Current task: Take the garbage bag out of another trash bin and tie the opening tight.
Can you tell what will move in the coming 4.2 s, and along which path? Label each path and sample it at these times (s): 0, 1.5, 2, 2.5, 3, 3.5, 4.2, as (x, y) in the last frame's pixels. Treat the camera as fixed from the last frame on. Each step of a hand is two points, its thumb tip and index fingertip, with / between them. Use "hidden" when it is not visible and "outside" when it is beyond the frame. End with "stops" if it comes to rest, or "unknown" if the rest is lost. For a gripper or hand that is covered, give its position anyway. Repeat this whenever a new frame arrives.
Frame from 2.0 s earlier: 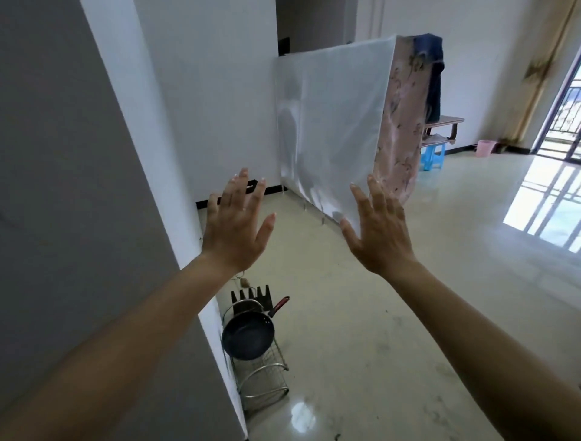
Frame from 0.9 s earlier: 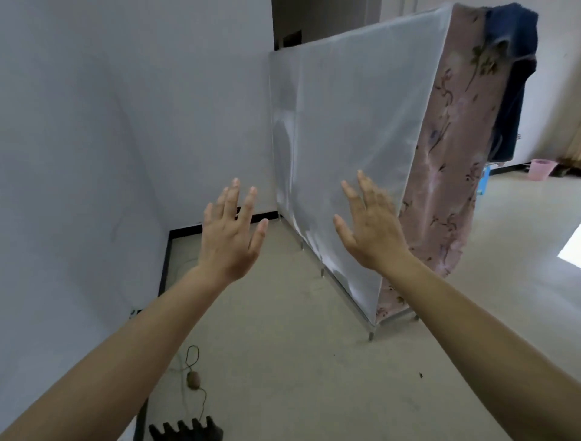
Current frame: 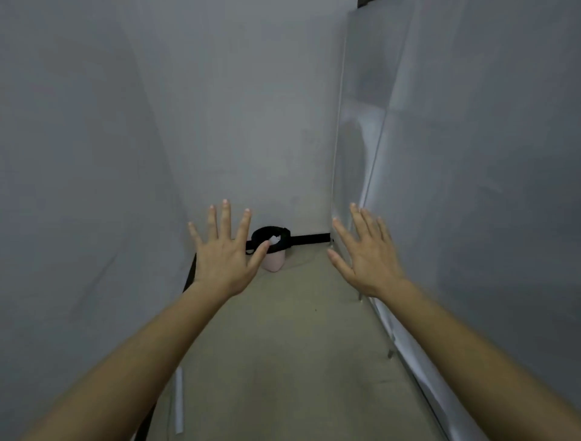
black garbage bag: (271, 239) (271, 239) (271, 239) (271, 239) (255, 239) (255, 241) (250, 226)
left hand: (266, 239)/(244, 209) (251, 159)/(244, 153) (249, 195)/(245, 197) (252, 240)/(253, 247) (234, 244)/(236, 247) (234, 247)/(234, 247) (231, 221)/(232, 223)
right hand: (331, 248)/(338, 218) (279, 158)/(283, 153) (279, 195)/(286, 194) (278, 239)/(288, 244) (264, 238)/(267, 246) (273, 241)/(273, 244) (262, 219)/(264, 223)

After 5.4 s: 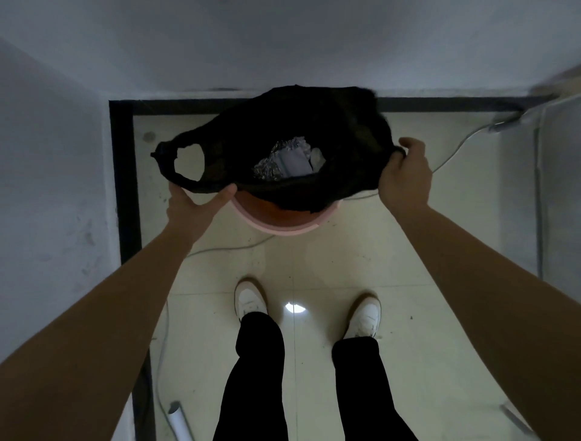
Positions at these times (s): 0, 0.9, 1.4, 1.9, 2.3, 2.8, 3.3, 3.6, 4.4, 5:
black garbage bag: (292, 150) (310, 137) (384, 40) outside (554, 268) (435, 242) (409, 230) (408, 238) (410, 233) (394, 236)
left hand: (234, 186)/(182, 167) (181, 64)/(182, 55) outside unknown
right hand: (400, 156)/(401, 142) (452, 111)/(444, 145) unknown

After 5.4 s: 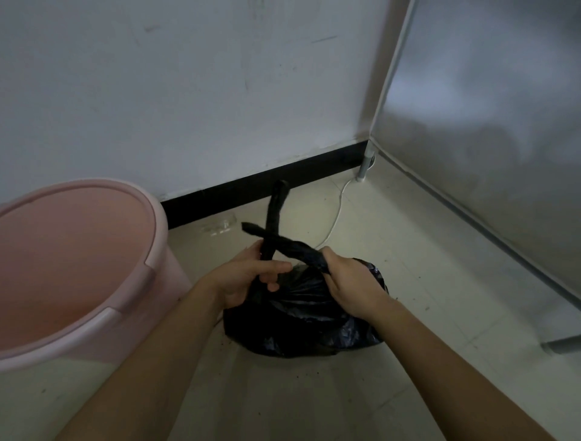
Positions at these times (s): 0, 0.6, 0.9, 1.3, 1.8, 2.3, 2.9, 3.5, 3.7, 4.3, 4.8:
black garbage bag: (304, 314) (313, 317) (325, 319) (315, 309) (302, 296) (301, 303) (310, 306) (318, 272) (314, 273) (313, 273) (314, 282)
left hand: (292, 272)/(290, 249) (294, 245)/(291, 269) (312, 250)/(303, 278) (287, 234)/(308, 249) (275, 226)/(282, 236) (275, 232)/(283, 243) (262, 226)/(262, 249) (229, 223)/(259, 244) (262, 240)/(264, 231) (294, 261)/(290, 250) (297, 281)/(297, 281)
right hand: (320, 268)/(323, 266) (343, 232)/(330, 241) (353, 179)/(317, 195) (349, 199)/(329, 213) (317, 264)/(325, 245) (320, 263)/(315, 265) (326, 237)/(310, 247) (409, 230)/(394, 236) (360, 239)/(361, 234) (332, 270)/(345, 258) (342, 239)/(333, 254)

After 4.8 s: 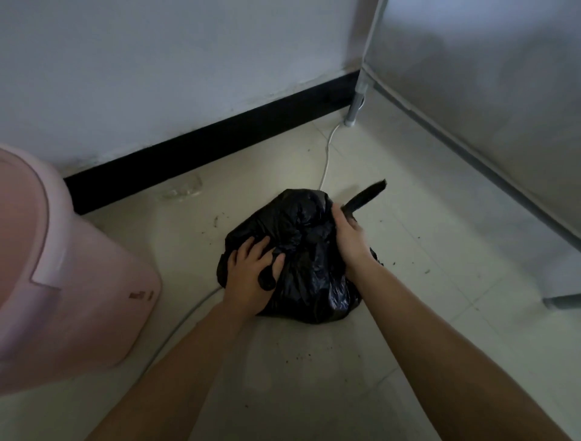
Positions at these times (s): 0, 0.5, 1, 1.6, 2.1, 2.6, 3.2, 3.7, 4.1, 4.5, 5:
black garbage bag: (300, 255) (310, 245) (314, 255) (303, 288) (300, 292) (299, 295) (297, 304) (301, 309) (302, 309) (307, 316) (297, 294)
left hand: (280, 256)/(280, 253) (237, 223)/(251, 222) (251, 199)/(266, 215) (293, 245)/(282, 237) (254, 229)/(273, 248) (263, 246)/(258, 242) (279, 250)/(276, 247) (275, 262)/(277, 254) (262, 235)/(281, 246) (291, 253)/(283, 272) (239, 215)/(256, 238)
right hand: (333, 202)/(322, 219) (380, 203)/(371, 226) (371, 177)/(354, 197) (330, 209)/(314, 212) (304, 250)/(317, 248) (312, 239)/(315, 251) (289, 264)/(295, 263) (295, 271)/(296, 265) (286, 249)/(291, 258) (289, 191)/(281, 203) (341, 182)/(331, 193)

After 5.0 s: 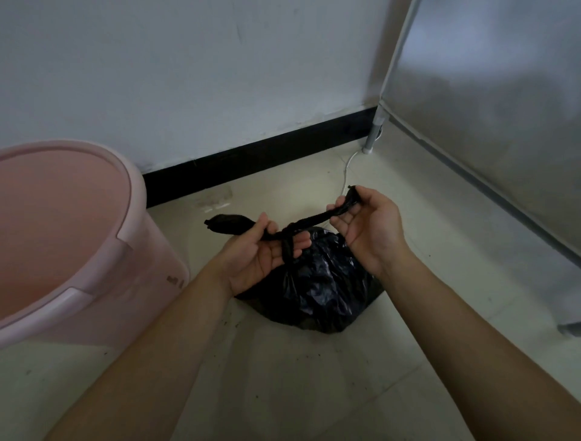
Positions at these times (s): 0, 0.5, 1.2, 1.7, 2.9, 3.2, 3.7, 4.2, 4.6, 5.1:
black garbage bag: (313, 284) (308, 272) (304, 293) (310, 293) (289, 295) (291, 293) (304, 298) (301, 302) (289, 327) hidden
left hand: (268, 214)/(281, 232) (282, 253)/(253, 241) (270, 239)/(260, 232) (274, 246)/(286, 238) (276, 242)/(269, 235) (282, 236)/(274, 232) (273, 261)/(266, 264) (257, 286)/(251, 279) (247, 313)/(245, 313) outside
right hand: (356, 190)/(347, 198) (341, 227)/(346, 226) (304, 266)/(305, 264) (308, 259)/(310, 260) (322, 228)/(315, 213) (310, 229)/(309, 224) (339, 260)/(340, 255) (327, 286)/(330, 281) (321, 309)/(324, 302) outside

